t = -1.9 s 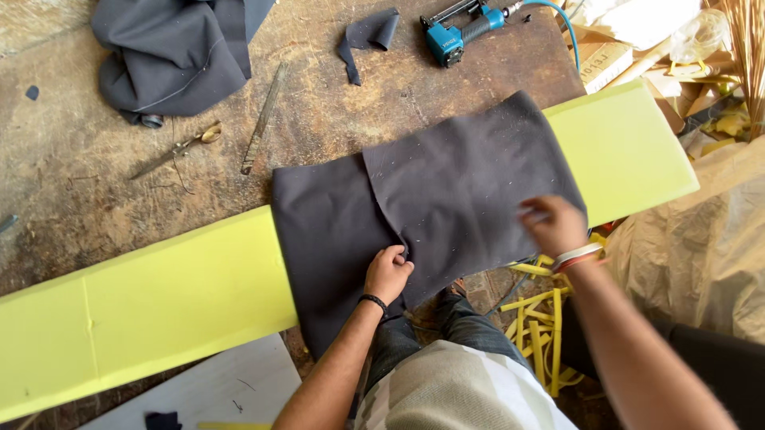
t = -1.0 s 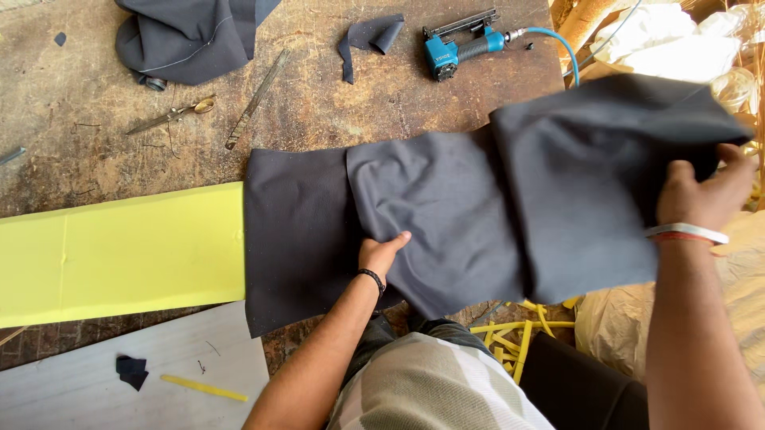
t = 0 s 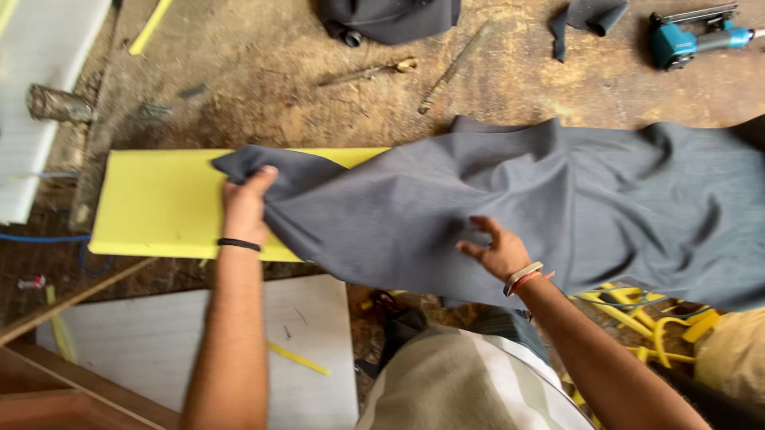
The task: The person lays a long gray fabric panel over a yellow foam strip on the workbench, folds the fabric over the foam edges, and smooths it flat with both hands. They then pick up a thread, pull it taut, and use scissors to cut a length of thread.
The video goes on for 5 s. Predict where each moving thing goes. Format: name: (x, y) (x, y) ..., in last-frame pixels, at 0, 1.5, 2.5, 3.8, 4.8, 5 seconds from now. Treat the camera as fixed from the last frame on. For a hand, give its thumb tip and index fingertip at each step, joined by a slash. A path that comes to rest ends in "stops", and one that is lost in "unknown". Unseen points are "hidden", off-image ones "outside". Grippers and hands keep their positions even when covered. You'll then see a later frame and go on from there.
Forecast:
long gray fabric panel: (538, 215) (420, 211) (401, 223) (426, 225) (437, 228) (439, 235)
left hand: (277, 170)/(272, 161) (121, 155)/(144, 160) (147, 185)/(162, 187) (140, 225)/(123, 209) (301, 253)/(305, 219) (297, 258)/(301, 223)
right hand: (457, 247)/(471, 217) (371, 226)/(377, 221) (361, 306)/(363, 300) (366, 296)/(371, 300) (353, 308)/(354, 313) (355, 317)/(355, 324)

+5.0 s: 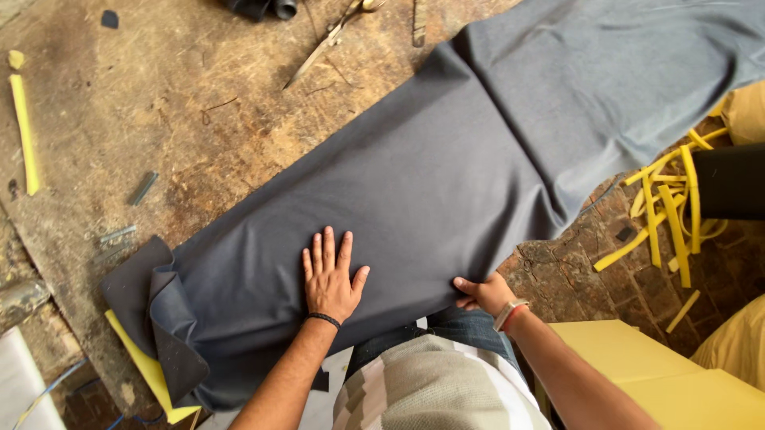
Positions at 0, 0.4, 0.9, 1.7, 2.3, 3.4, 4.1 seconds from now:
long gray fabric panel: (490, 149) (499, 139) (491, 125) (486, 135) (484, 121) (457, 131) (483, 131)
left hand: (367, 266)/(347, 230) (483, 260)/(487, 217) (494, 191)/(496, 153) (404, 179)/(387, 143) (398, 215)/(380, 183) (246, 248)/(206, 233) (305, 279)/(272, 257)
right hand: (456, 280)/(457, 287) (541, 232)/(544, 238) (533, 196)/(543, 176) (437, 93)/(452, 64) (483, 162)/(502, 118) (390, 143)/(408, 98) (490, 150)/(511, 115)

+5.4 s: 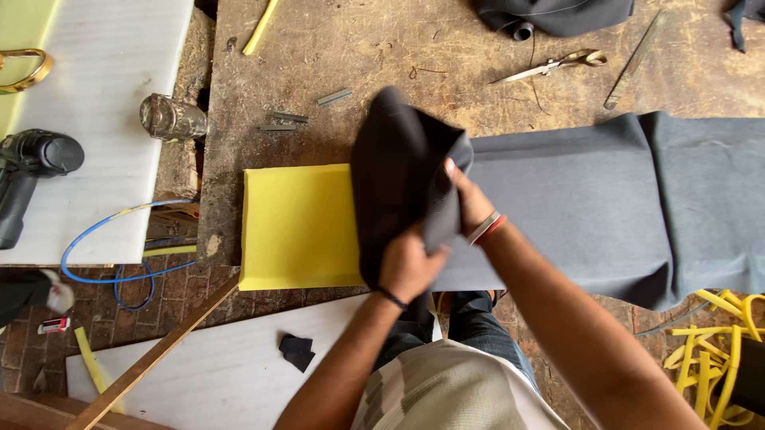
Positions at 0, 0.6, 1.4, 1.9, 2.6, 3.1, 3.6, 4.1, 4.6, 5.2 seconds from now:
long gray fabric panel: (598, 209) (647, 182) (568, 203) (555, 202) (576, 195) (640, 188) (632, 182) (620, 194) (601, 197) (546, 201)
left hand: (441, 248)/(433, 233) (479, 287)/(469, 254) (451, 292)/(439, 268) (439, 298)/(437, 279) (437, 306)/(437, 277) (432, 311)/(439, 278) (432, 311)/(433, 275) (440, 311)/(441, 274) (446, 307)/(446, 281) (446, 303)/(450, 294)
right hand: (440, 172)/(422, 183) (677, 188)/(707, 174) (433, 119)/(419, 96) (432, 124)/(414, 98) (521, 159)/(519, 143) (656, 175)/(647, 172) (667, 196)/(654, 193) (608, 126)/(613, 120) (551, 126)/(550, 109) (438, 127)/(418, 109)

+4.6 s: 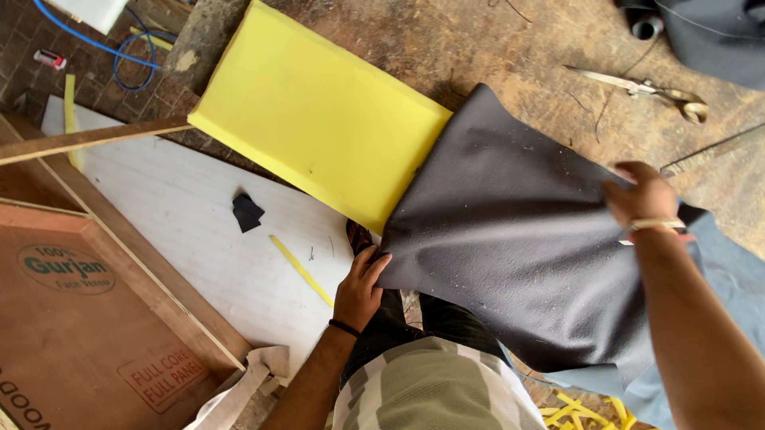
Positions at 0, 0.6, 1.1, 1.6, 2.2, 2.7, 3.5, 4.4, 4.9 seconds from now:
long gray fabric panel: (586, 281) (530, 250) (524, 248) (527, 247) (548, 256) (559, 251) (553, 249) (549, 241) (537, 250)
left hand: (376, 278)/(389, 257) (378, 275)/(385, 270) (376, 275)/(383, 272) (372, 275)/(378, 270) (464, 192)/(441, 158) (458, 198)/(428, 158) (454, 196)/(434, 156) (419, 226)/(403, 198) (376, 222)/(379, 220)
right hand: (601, 179)/(615, 160) (488, 103)/(482, 69) (496, 85)/(489, 55) (489, 83)/(483, 66) (458, 169)/(437, 145) (454, 174)/(433, 148) (453, 150)/(446, 125) (427, 188)/(408, 174) (417, 211)/(394, 191)

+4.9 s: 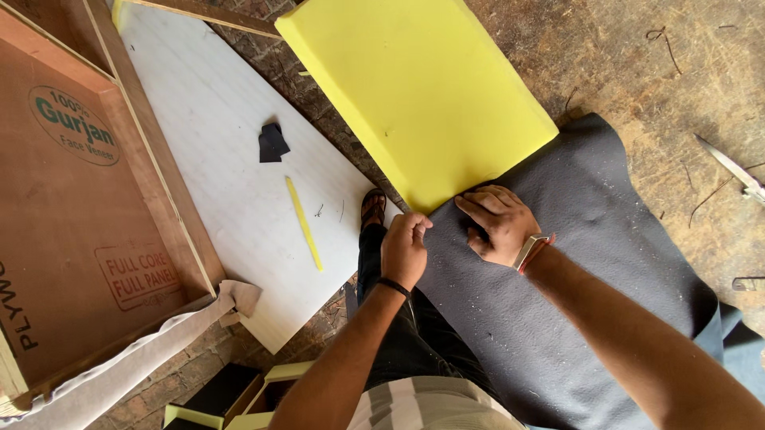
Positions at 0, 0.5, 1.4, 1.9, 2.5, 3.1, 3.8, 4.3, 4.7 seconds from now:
long gray fabric panel: (586, 322) (576, 328) (576, 329) (574, 321) (588, 308) (586, 325) (644, 398) (648, 392) (712, 410)
left hand: (422, 222)/(425, 222) (431, 235)/(445, 219) (415, 240)/(432, 227) (422, 242)/(424, 231) (418, 243)/(415, 240) (414, 242)/(410, 238) (465, 228)/(459, 190) (536, 329)/(544, 274) (518, 250)/(561, 246)
right hand: (472, 229)/(459, 200) (468, 237)/(461, 206) (456, 239)/(451, 213) (477, 205)/(495, 168) (496, 195)/(495, 182) (473, 218)/(476, 207) (606, 374)/(665, 380) (591, 335)/(594, 317) (643, 216)/(636, 196)

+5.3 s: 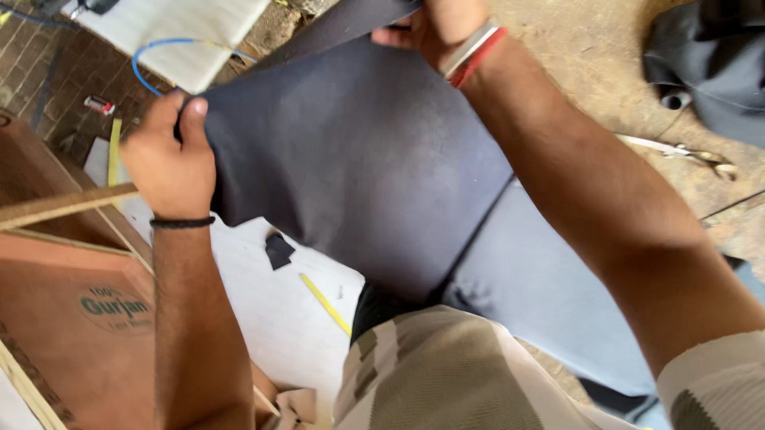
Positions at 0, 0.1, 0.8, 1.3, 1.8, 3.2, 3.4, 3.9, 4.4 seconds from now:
long gray fabric panel: (478, 233) (462, 239) (426, 226) (436, 220) (468, 230) (612, 335) (610, 330) (611, 325) (605, 331)
left hand: (197, 110)/(186, 99) (203, 117)/(189, 117) (271, 153)/(267, 157) (267, 162)/(267, 167) (269, 176)/(264, 180) (419, 165)/(403, 129) (473, 295)/(499, 273) (433, 183)/(434, 151) (431, 188)/(433, 158)
right hand: outside outside (351, 72)/(360, 65) (353, 106)/(352, 86) (366, 73)/(382, 48) (419, 297)/(439, 287) (449, 311)/(449, 306) (446, 243)/(474, 237) (403, 291)/(442, 287)

